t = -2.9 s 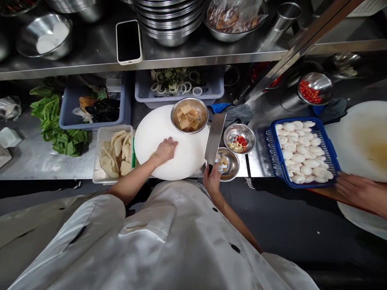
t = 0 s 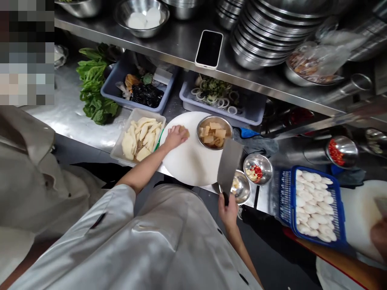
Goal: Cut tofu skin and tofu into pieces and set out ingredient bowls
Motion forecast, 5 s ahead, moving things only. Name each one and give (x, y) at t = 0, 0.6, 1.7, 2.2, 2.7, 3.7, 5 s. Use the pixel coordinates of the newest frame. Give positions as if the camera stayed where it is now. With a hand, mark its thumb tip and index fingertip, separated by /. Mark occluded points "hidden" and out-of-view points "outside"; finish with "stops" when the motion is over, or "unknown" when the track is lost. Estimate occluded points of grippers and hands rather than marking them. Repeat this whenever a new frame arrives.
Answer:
steel cleaver with black handle: hidden (204, 167) (194, 159) (194, 163) (199, 156) (213, 174) (198, 162)
flat tan tofu skin piece: (184, 132) (185, 130) (189, 157) (188, 158) (189, 153) (198, 154) (187, 156)
left hand: (187, 139)/(188, 131) (184, 135)/(183, 130) (186, 159)/(190, 158) (186, 158)/(188, 160) (176, 151)/(180, 149) (196, 159)/(194, 152) (188, 160)/(190, 156)

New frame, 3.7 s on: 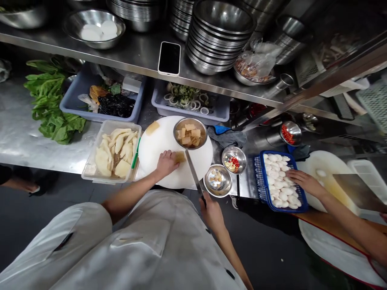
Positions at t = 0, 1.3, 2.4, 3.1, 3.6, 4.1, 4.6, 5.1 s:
steel cleaver with black handle: (194, 173) (178, 165) (195, 184) (210, 206) (206, 195) (183, 169) (185, 167) (180, 169)
flat tan tofu skin piece: (178, 157) (168, 161) (173, 159) (197, 170) (215, 179) stops
flat tan tofu skin piece: (152, 127) (152, 127) (152, 127) (152, 127) (154, 127) (149, 132) (170, 161) (169, 162)
left hand: (177, 162)/(174, 156) (169, 165)/(170, 160) (171, 162)/(175, 154) (221, 178)/(222, 178) (167, 136)/(168, 137) (156, 140)/(159, 137) (164, 166)/(173, 162) (167, 164)/(169, 162)
right hand: (201, 200)/(200, 195) (188, 190)/(187, 188) (196, 203)/(197, 206) (209, 222)/(208, 223) (215, 226)/(214, 228) (193, 192)/(191, 191) (195, 190)/(194, 189) (194, 194)/(193, 192)

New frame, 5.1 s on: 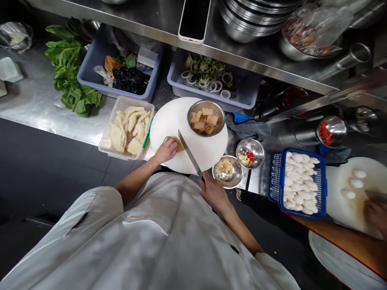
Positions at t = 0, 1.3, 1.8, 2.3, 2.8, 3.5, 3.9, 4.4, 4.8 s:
steel cleaver with black handle: (190, 155) (189, 149) (198, 150) (207, 169) (194, 156) (187, 154) (183, 153) (183, 155) (202, 169)
left hand: (177, 148)/(180, 146) (165, 138)/(169, 135) (169, 145)/(178, 136) (186, 150)/(186, 145) (179, 147)/(182, 143) (177, 148)/(179, 147) (175, 150)/(176, 150) (173, 151)/(175, 151) (185, 146)/(187, 139)
right hand: (201, 181)/(201, 179) (199, 175)/(197, 171) (204, 179)/(203, 174) (209, 197)/(208, 196) (201, 182)/(201, 178) (198, 180)/(197, 178) (195, 181)/(195, 178) (196, 182)/(195, 180) (204, 188)/(205, 191)

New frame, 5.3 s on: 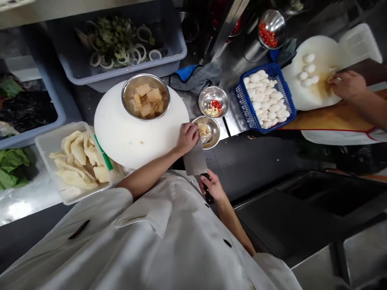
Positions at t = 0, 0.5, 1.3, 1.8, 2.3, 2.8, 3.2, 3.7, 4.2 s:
steel cleaver with black handle: (195, 159) (201, 158) (218, 159) (166, 150) (153, 139) (152, 140) (150, 140) (150, 144) (153, 138)
long brown tofu skin strip: hidden hidden hidden hidden hidden hidden (67, 154) (130, 139) (131, 142)
clear plastic tub of pale slices: (76, 161) (76, 161) (76, 161) (80, 164) (82, 167) (79, 168) (66, 173) stops
left hand: (195, 132)/(197, 130) (143, 140)/(144, 137) (197, 134)/(200, 136) (96, 169)/(97, 165) (87, 174)/(83, 175) (86, 177)/(84, 173) (67, 169)/(67, 164) (123, 149)/(123, 145) (131, 143)/(132, 146)
right hand: (200, 176)/(202, 179) (213, 178)/(215, 180) (222, 184)/(226, 187) (183, 169)/(185, 168) (172, 155)/(172, 153) (171, 155)/(172, 153) (170, 156)/(172, 153) (171, 162)/(172, 161) (173, 155)/(174, 153)

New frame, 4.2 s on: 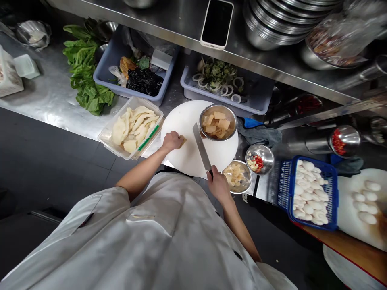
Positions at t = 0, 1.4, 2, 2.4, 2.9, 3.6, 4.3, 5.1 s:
steel cleaver with black handle: (202, 149) (192, 152) (209, 161) (200, 152) (194, 149) (187, 148) (208, 171) (235, 209)
long brown tofu skin strip: (182, 139) (187, 144) (187, 140) (184, 142) (186, 143) (186, 141) (189, 142) (244, 173)
left hand: (182, 139)/(180, 142) (178, 145)/(184, 144) (184, 146)/(183, 142) (179, 149)/(181, 141) (183, 147)/(184, 145) (179, 148)/(181, 147) (185, 141)/(193, 137) (246, 175)/(246, 178)
right hand: (208, 173)/(209, 172) (201, 177)/(200, 175) (213, 190)/(212, 188) (209, 178)/(209, 176) (203, 175)/(202, 173) (196, 175)/(195, 173) (207, 195)/(208, 200) (225, 233)/(221, 238)

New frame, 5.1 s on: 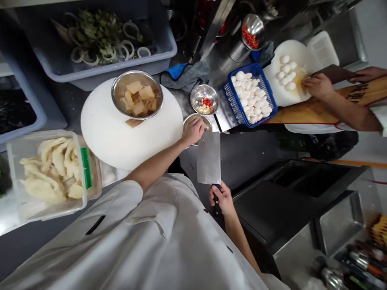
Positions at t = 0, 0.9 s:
steel cleaver with black handle: (209, 160) (197, 139)
left hand: (201, 126)/(203, 129) (146, 128)/(144, 127)
right hand: (212, 185)/(213, 190) (211, 158)/(215, 160)

